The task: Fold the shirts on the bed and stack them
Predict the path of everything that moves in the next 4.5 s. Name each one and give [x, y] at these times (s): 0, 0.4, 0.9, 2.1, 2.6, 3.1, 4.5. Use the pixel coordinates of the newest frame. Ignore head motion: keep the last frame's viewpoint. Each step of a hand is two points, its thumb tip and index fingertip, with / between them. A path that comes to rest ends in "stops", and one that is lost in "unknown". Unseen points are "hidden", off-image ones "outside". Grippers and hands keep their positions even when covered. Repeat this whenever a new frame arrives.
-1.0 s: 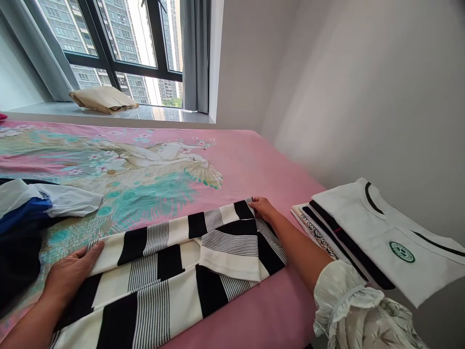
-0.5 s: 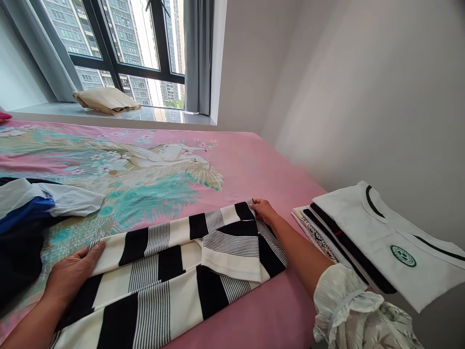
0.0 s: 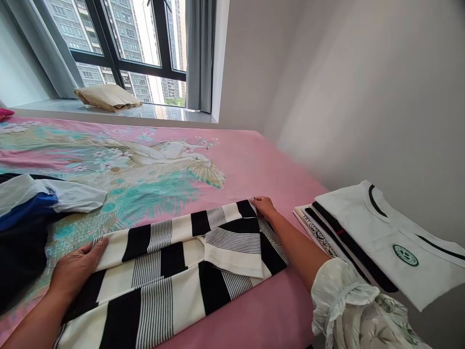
black and cream striped shirt: [178, 269] [179, 269] [179, 266] [201, 279] [205, 263] [201, 277] hidden
left hand: [108, 239]/[100, 243] [107, 240]/[101, 245] [105, 238]/[88, 230] [85, 314]/[61, 341] unknown
right hand: [250, 199]/[251, 202] [254, 199]/[256, 199] [223, 216]/[223, 207] [240, 298]/[233, 272] [295, 270]/[293, 258] [187, 328]/[179, 296] unknown

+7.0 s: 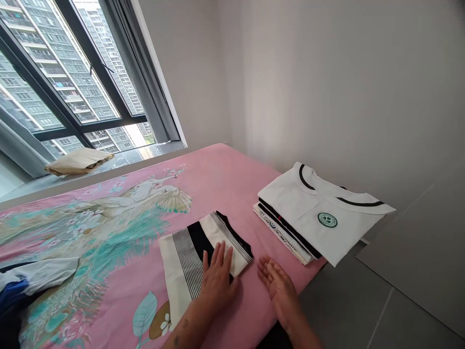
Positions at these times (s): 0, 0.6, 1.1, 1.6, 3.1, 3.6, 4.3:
black and cream striped shirt: [202, 264] [200, 267] [224, 325] outside outside [188, 348] [187, 344]
left hand: [233, 271]/[231, 247] [228, 279]/[230, 253] outside/[254, 308] outside/[149, 330] [119, 348]/outside [112, 348]/outside outside
right hand: [269, 262]/[264, 255] [238, 259]/[239, 253] unknown

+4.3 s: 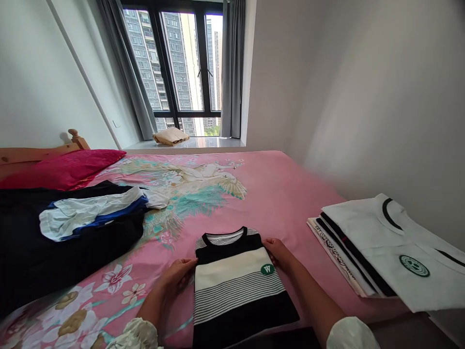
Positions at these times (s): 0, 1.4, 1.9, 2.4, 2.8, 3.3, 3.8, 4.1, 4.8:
left hand: [199, 257]/[192, 270] [199, 268]/[191, 280] [200, 276]/[191, 286] [203, 298]/[196, 316] [205, 322]/[194, 332] [206, 314]/[209, 298] [219, 272]/[210, 252] [220, 260]/[208, 241] [213, 310]/[207, 279]
right hand: [262, 241]/[266, 248] [267, 251]/[270, 258] [267, 256]/[273, 265] [275, 267]/[280, 279] [280, 282]/[285, 291] [280, 285]/[276, 273] [243, 263]/[248, 244] [240, 253]/[248, 236] [260, 288]/[265, 259]

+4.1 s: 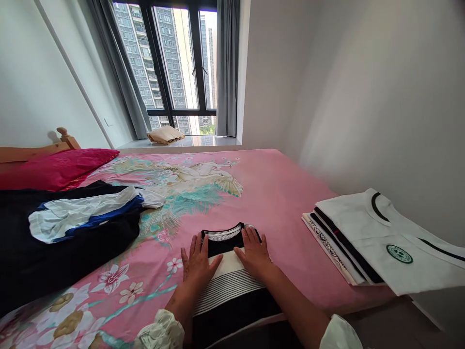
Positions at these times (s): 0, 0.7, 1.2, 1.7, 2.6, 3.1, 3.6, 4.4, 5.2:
black and cream striped shirt: [230, 279] [232, 279] [236, 280] [236, 296] [233, 321] outside [233, 239] [234, 260] [234, 259]
left hand: [218, 255]/[205, 238] [212, 303]/[205, 274] [200, 346]/[195, 343] [195, 344]/[192, 339] outside/[180, 348] unknown
right hand: [237, 248]/[245, 231] [257, 280]/[261, 253] [293, 313]/[294, 313] [291, 333]/[295, 334] outside/[266, 347] outside [275, 255]/[271, 245] [254, 287]/[249, 266] [247, 288]/[245, 263]

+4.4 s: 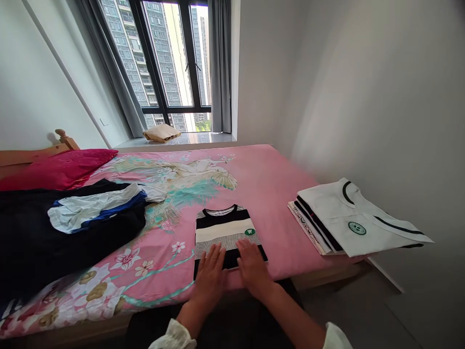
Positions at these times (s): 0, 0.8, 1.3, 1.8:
left hand: [218, 269]/[221, 251] [228, 258]/[227, 242] [225, 241]/[217, 229] [212, 230]/[201, 223]
right hand: [243, 258]/[239, 244] [238, 260]/[237, 243] [237, 237]/[239, 225] [236, 226]/[241, 216]

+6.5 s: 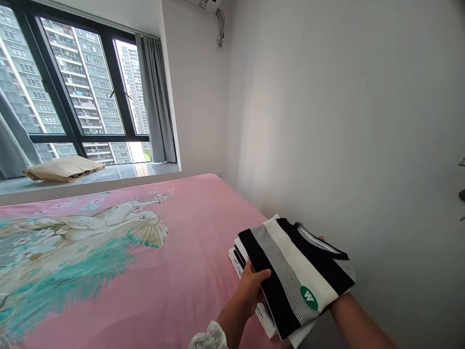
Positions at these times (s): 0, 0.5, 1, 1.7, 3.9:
black and cream striped shirt: [294, 271] [294, 264] [291, 261] [286, 256] [286, 255]
left hand: [272, 270]/[264, 253] [278, 269]/[266, 254] [252, 257]/[237, 247] unknown

